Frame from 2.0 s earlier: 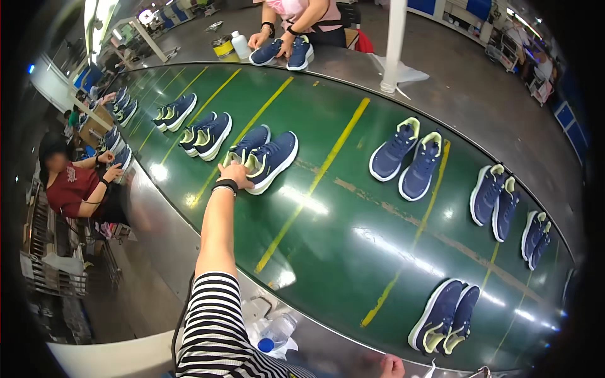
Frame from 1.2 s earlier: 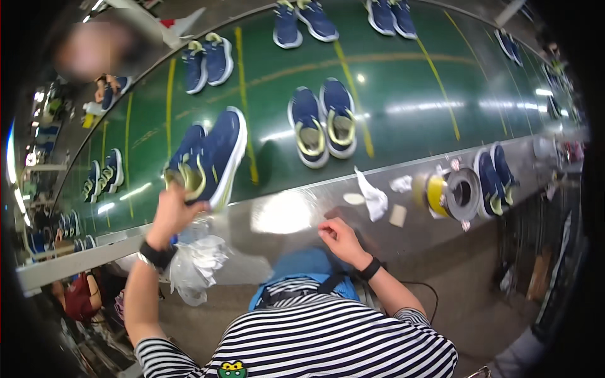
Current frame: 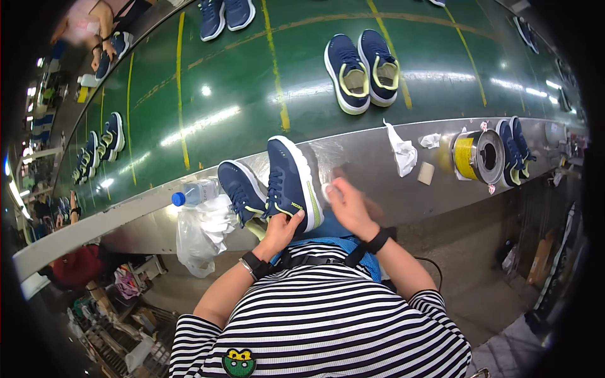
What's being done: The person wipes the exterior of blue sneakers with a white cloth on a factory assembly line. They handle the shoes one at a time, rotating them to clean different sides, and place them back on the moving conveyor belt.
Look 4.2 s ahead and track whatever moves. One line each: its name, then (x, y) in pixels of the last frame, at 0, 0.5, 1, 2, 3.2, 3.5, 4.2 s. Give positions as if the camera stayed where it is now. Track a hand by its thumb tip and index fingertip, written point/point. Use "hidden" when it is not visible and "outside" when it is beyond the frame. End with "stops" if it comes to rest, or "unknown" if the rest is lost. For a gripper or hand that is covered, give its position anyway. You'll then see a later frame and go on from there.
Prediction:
navy sneaker with white sole: (290, 183) (288, 192) (289, 193) (292, 196) stops
left hand: (301, 212)/(297, 222) (298, 216)/(293, 229) (301, 218)/(296, 231) (303, 223)/(296, 236) (300, 224)/(293, 236) (300, 226)/(299, 234) (300, 228)/(300, 233)
right hand: (328, 190)/(330, 187) (300, 198)/(309, 201) (298, 184)/(306, 187) (301, 192)/(309, 193) (301, 199)/(310, 202) (304, 200)/(313, 203) (294, 207)/(304, 209)

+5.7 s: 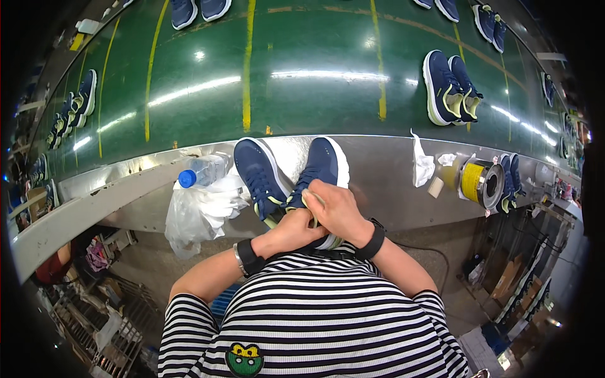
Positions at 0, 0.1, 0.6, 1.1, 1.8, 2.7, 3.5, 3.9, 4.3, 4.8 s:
small white wiping pad: hidden hidden hidden (339, 197) (338, 178) hidden (344, 183) hidden hidden hidden
left hand: (324, 228)/(316, 226) (324, 230)/(315, 227) (321, 237)/(316, 224) (325, 218)/(311, 225) (327, 222)/(307, 232) (326, 221)/(306, 230) (324, 219)/(311, 226) (322, 222)/(311, 226) (322, 220)/(309, 226) (315, 216)/(312, 217)
right hand: (310, 198)/(318, 200) (317, 210)/(325, 211) (327, 223)/(333, 221) (335, 198)/(340, 200) (333, 183)/(340, 187) (332, 195)/(339, 199) (344, 187)/(345, 184) (334, 195)/(332, 191) (332, 192)/(331, 189) (339, 222)/(335, 221)

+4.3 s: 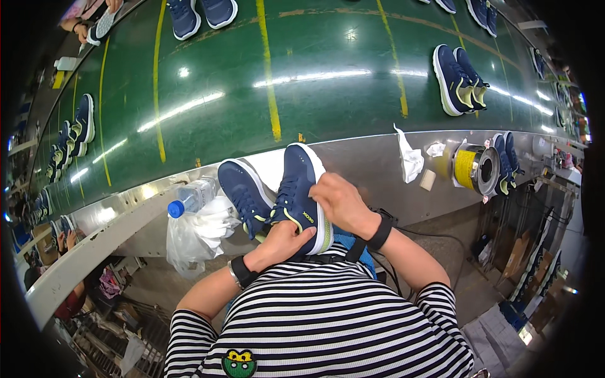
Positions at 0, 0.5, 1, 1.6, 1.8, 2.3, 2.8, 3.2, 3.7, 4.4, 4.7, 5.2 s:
navy sneaker with white sole: (301, 196) (298, 191) (295, 176) (292, 175) (293, 173) (294, 175) (293, 175) (293, 175) (299, 177) (306, 175) (317, 170) (321, 171)
small white wiping pad: hidden hidden (337, 188) (331, 192) (333, 182) (334, 196) (335, 180) (336, 176) (356, 172) (341, 167) (372, 171) (374, 173)
left hand: (313, 231)/(302, 237) (305, 228)/(303, 228) (308, 221)/(299, 226) (313, 212)/(302, 219) (315, 212)/(300, 220) (317, 211)/(300, 221) (315, 212)/(299, 223) (315, 213)/(300, 222) (321, 212)/(304, 221) (326, 212)/(308, 222) (341, 220)/(333, 202) (264, 224)/(253, 213)
right hand: (318, 203)/(316, 200) (327, 233)/(324, 232) (333, 189)/(334, 185) (326, 192)/(327, 187) (326, 184)/(326, 181) (325, 191)/(328, 192) (328, 185)/(330, 188) (327, 180)/(329, 183) (339, 175)/(337, 174) (346, 169)/(342, 166) (372, 170)/(379, 159) (328, 197)/(337, 169)

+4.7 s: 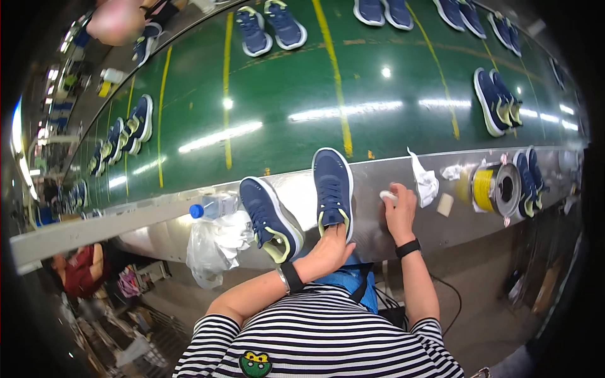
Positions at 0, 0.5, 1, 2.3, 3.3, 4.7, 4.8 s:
navy sneaker with white sole: (333, 193) (340, 195) (347, 203) (335, 197) (337, 203) stops
navy sneaker with white sole: (270, 219) (276, 215) (298, 209) (296, 203) (287, 238) (289, 247) (289, 247)
small white wiping pad: (388, 197) (388, 197) (388, 197) (388, 197) (345, 208) hidden hidden
left hand: (353, 243)/(347, 225) (280, 242)/(272, 231) (287, 236)/(294, 230) (296, 238)/(269, 205) (261, 224)/(282, 225) (270, 232)/(285, 228) (271, 232)/(285, 228)
right hand: (389, 196)/(396, 185) (344, 221)/(355, 195) (362, 230)/(355, 213) (343, 233)/(355, 199) (340, 212)/(339, 212) (285, 237)/(295, 238) (284, 236)/(295, 237)

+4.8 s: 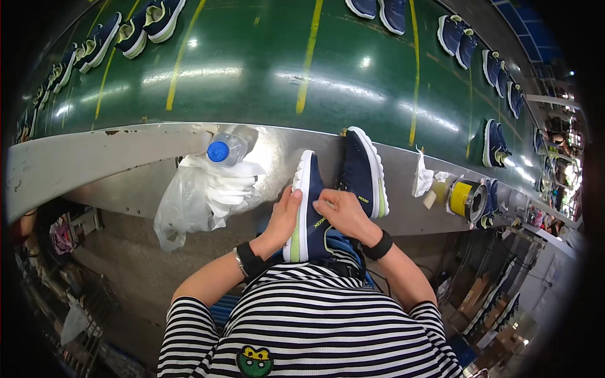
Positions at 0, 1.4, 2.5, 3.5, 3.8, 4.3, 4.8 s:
navy sneaker with white sole: (307, 210) (304, 212) (303, 212) (286, 198) (292, 193) stops
left hand: (295, 190)/(300, 188) (293, 192)/(297, 188) (293, 193)/(296, 188) (266, 186)/(270, 184) (305, 199)/(283, 160) (304, 199)/(287, 161) (305, 200)/(289, 162)
right hand: (316, 197)/(323, 200) (315, 196)/(323, 198) (309, 192)/(316, 196) (329, 175)/(327, 177) (331, 178)/(331, 179) (319, 176)/(323, 178) (318, 168)/(322, 171)

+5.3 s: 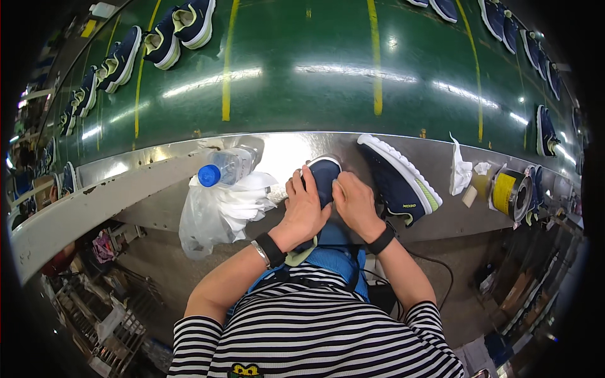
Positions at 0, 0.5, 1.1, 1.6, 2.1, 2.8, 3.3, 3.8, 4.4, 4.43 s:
navy sneaker with white sole: (400, 179) (400, 179) (400, 179) (400, 179) (400, 179) (417, 146) (427, 147) (434, 123) (459, 80) (460, 83)
navy sneaker with white sole: (316, 200) (312, 197) (312, 200) (329, 180) (326, 182) (360, 150) (374, 146) (402, 110) (433, 60) (435, 62)
small white wiping pad: hidden hidden (345, 222) (476, 186) stops
left hand: (325, 207)/(302, 168) (324, 204)/(302, 165) (324, 202)/(301, 165) (343, 165)/(302, 135) (330, 217)/(316, 189) (347, 144)/(354, 146) (358, 158)/(362, 151) (391, 147)/(380, 104) (428, 78)/(409, 58) (431, 78)/(410, 60)
right hand: (336, 181)/(341, 183) (330, 170)/(337, 171) (347, 220)/(349, 216) (477, 184)/(478, 181) (426, 190)/(431, 162) (442, 138)/(413, 134) (447, 145)/(425, 139) (447, 140)/(429, 130) (458, 102)/(457, 94) (459, 104)/(458, 95)

